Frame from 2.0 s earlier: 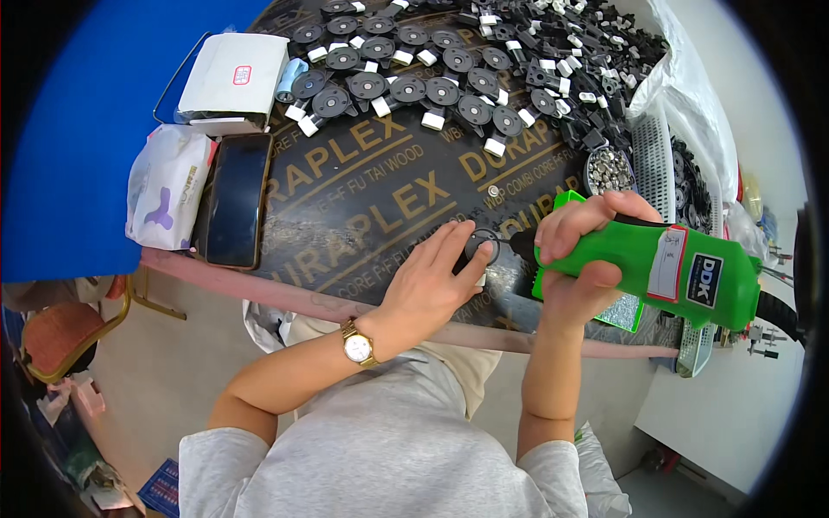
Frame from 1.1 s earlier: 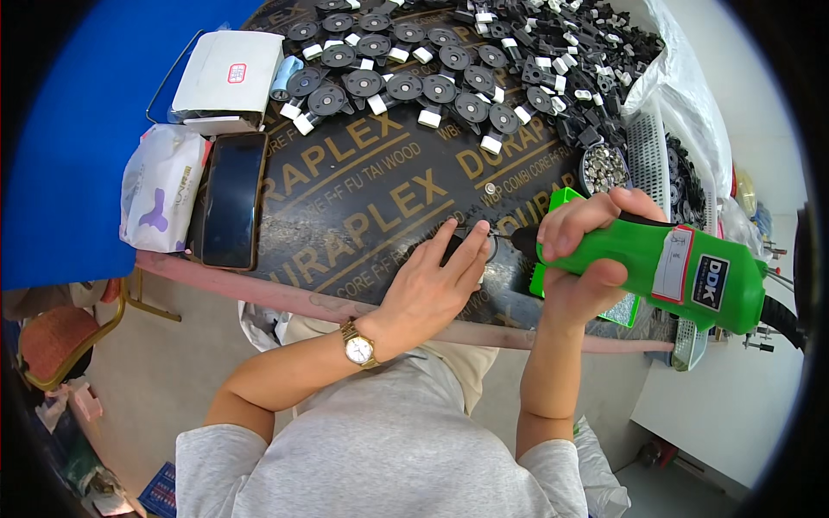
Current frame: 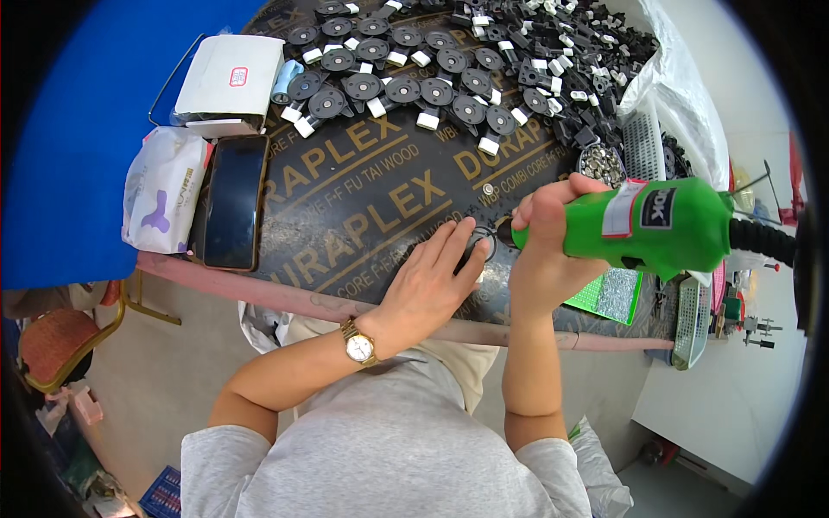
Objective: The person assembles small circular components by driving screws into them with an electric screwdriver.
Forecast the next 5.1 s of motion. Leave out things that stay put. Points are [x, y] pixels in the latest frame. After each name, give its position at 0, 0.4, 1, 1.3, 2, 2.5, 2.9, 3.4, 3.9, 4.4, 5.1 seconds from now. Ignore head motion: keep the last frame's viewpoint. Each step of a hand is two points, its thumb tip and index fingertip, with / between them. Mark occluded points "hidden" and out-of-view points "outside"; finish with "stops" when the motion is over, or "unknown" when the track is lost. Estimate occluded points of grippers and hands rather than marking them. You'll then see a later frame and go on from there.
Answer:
green electric screwdriver: [624, 227] [687, 274] [664, 255] [659, 259] [638, 295] [627, 291] [610, 283] [658, 314] [673, 329] [667, 282] [661, 277]
black disc component with white tabs: [477, 245] [472, 243] [470, 248] [470, 249] [471, 259] [473, 259] [470, 259] [445, 311] hidden hidden hidden
left hand: [469, 282]/[483, 244] [466, 287]/[483, 242] [459, 274]/[479, 245] [461, 273]/[471, 249] [472, 286]/[471, 269] [473, 285]/[472, 268] [472, 286]/[476, 269] [433, 327]/[431, 308] [296, 308]/[287, 297] [280, 308]/[279, 295] [297, 351]/[297, 345]
right hand: [544, 190]/[571, 179] [676, 294]/[673, 204] [652, 255]/[648, 209] [643, 256]/[642, 211] [613, 347]/[615, 221] [586, 328]/[594, 217] [555, 248]/[575, 224] [687, 349]/[676, 244] [684, 346]/[682, 278] [663, 290]/[664, 235] [646, 272]/[651, 232]

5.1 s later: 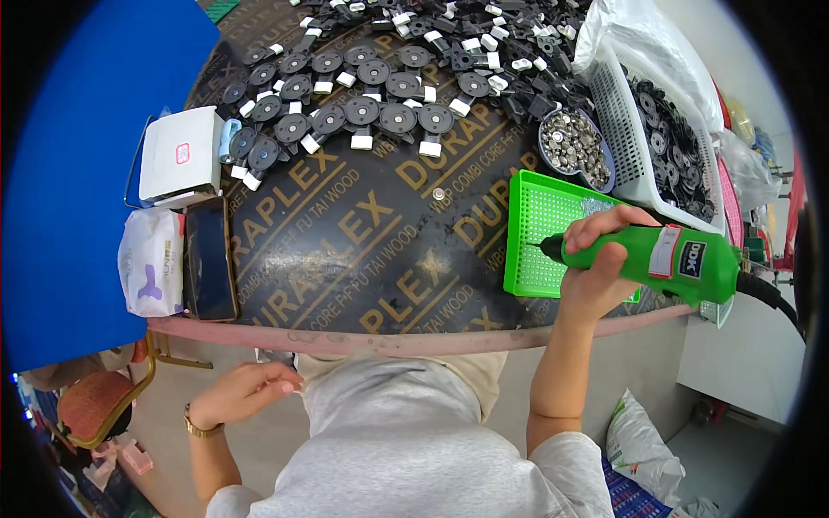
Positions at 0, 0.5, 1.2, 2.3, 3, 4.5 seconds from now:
green electric screwdriver: [644, 256] [674, 282] [673, 305] [593, 290] [612, 343] [583, 280]
black disc component with white tabs: [435, 119] [439, 119] [472, 216] [432, 269] stops
left hand: [291, 382]/[293, 376] [436, 172]/[443, 123] [464, 260]/[469, 224] [442, 308]/[440, 265] [431, 286]/[431, 275] [435, 294]/[440, 268]
right hand: [618, 256]/[626, 202] [650, 267]/[662, 215] [657, 318]/[664, 230] [557, 328]/[549, 190] [584, 418]/[587, 230] [541, 314]/[541, 180]

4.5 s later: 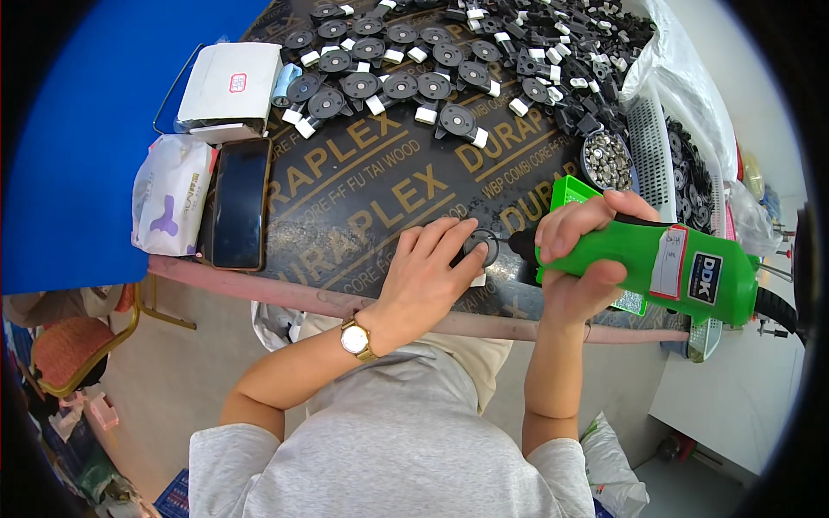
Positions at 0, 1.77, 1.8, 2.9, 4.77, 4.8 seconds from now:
green electric screwdriver: [648, 263] [623, 232] [627, 231] [680, 272] [678, 247] [687, 260]
black disc component with white tabs: [478, 249] [484, 250] [487, 251] [480, 250] [498, 233] [493, 232]
left hand: [471, 275]/[483, 249] [478, 281]/[489, 252] [482, 285]/[492, 253] [473, 292]/[486, 254] [485, 268]/[505, 235] [484, 270]/[503, 234]
right hand: [623, 283]/[616, 180] [538, 202]/[579, 175] [544, 201]/[586, 175] [662, 275]/[664, 218] [621, 233]/[627, 168] [654, 257]/[651, 180]

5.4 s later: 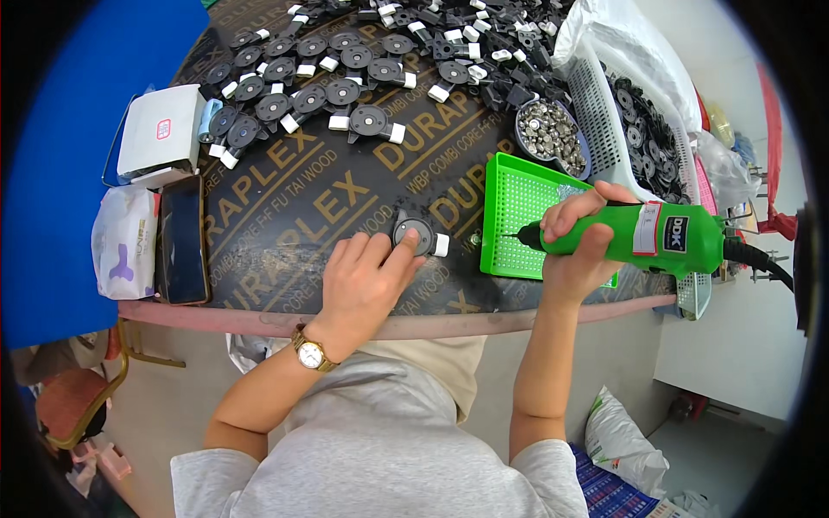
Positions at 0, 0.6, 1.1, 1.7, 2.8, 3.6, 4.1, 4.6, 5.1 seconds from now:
green electric screwdriver: [632, 234] [650, 246] [563, 246] [538, 207] [628, 237] [663, 278] [607, 151] [541, 121] [500, 83]
black disc component with white tabs: [368, 120] [368, 120] [368, 120] [368, 120] [368, 120] [365, 120] [405, 198] stops
left hand: [412, 263]/[416, 237] [416, 266]/[408, 254] [421, 270]/[406, 256] [425, 268]/[413, 227] [246, 329]/[247, 330] [355, 177]/[359, 142] [398, 223]/[394, 208] [399, 231]/[405, 210] [402, 228]/[405, 211]
right hand: [607, 234]/[603, 182] [632, 249]/[627, 181] [508, 284]/[508, 159] [432, 187]/[475, 165] [590, 236]/[593, 184] [652, 291]/[646, 206] [536, 159]/[525, 87] [418, 141]/[453, 91] [391, 113]/[437, 92]

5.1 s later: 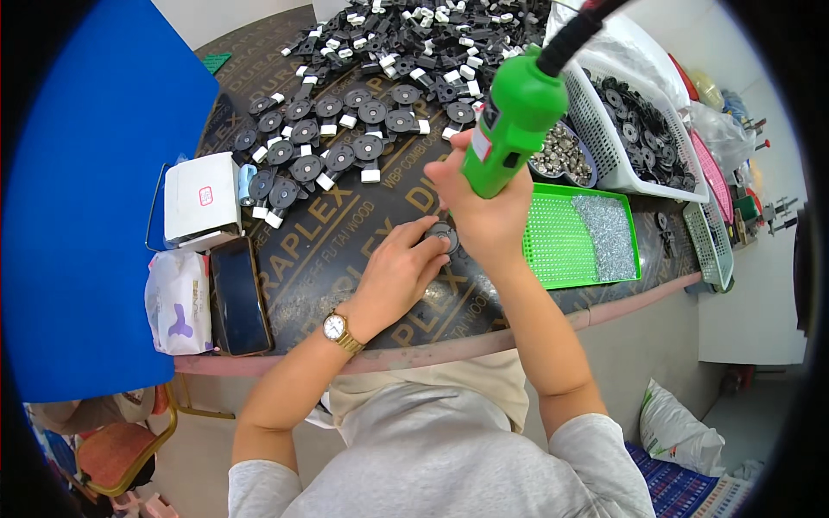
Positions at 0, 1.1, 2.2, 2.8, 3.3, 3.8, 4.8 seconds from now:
green electric screwdriver: [505, 127] [634, 232] [555, 184] [557, 192] [512, 176] [517, 167] [643, 252]
black disc component with white tabs: [440, 240] [436, 252] [449, 257] [448, 257] [454, 256] [453, 255] [422, 261]
left hand: [441, 262]/[442, 247] [426, 271]/[444, 219] [447, 281]/[438, 201] [449, 281]/[442, 203] [449, 279]/[444, 200] [457, 276]/[440, 195] [443, 274]/[426, 240]
right hand: [423, 168]/[455, 143] [592, 245]/[594, 200] [493, 233]/[481, 157] [482, 238]/[487, 162] [423, 219]/[449, 164] [420, 194]/[446, 173] [623, 275]/[610, 200]

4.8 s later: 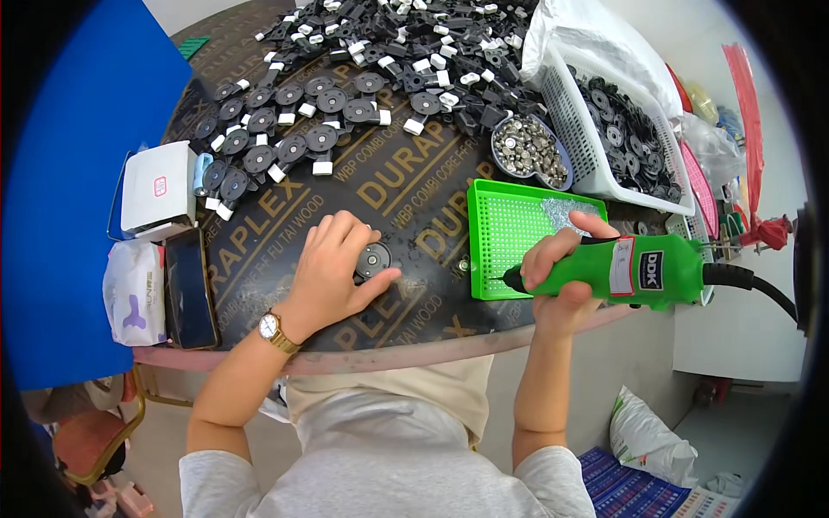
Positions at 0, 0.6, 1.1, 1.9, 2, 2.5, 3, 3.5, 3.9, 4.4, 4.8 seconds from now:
green electric screwdriver: [614, 269] [641, 278] [505, 248] [476, 217] [479, 209] [536, 356] [642, 280] [615, 280] [617, 278] [631, 298] [663, 285]
black disc component with white tabs: [372, 260] [376, 265] [386, 265] [398, 261] [400, 261] [357, 413] [263, 369] hidden hidden hidden hidden
black disc component with white tabs: [321, 137] [321, 137] [321, 137] [321, 137] [321, 137] [321, 137] [321, 137] [321, 137] [321, 137] [321, 137] [357, 204]
left hand: [393, 275]/[376, 238] [402, 281]/[372, 248] [406, 283]/[383, 247] [411, 273]/[384, 245] [410, 274]/[383, 245] [370, 442]/[383, 422] [272, 362]/[262, 352] [278, 365]/[285, 365] [277, 394]/[274, 384] [334, 202]/[323, 170] [360, 235]/[358, 196]
right hand: [586, 295]/[581, 206] [629, 297]/[611, 201] [455, 310]/[440, 169] [380, 209]/[413, 182] [397, 216]/[430, 171] [632, 390]/[511, 296] [672, 288]/[632, 211] [599, 301]/[588, 216] [597, 306]/[592, 222] [609, 320]/[614, 235] [682, 327]/[651, 203]

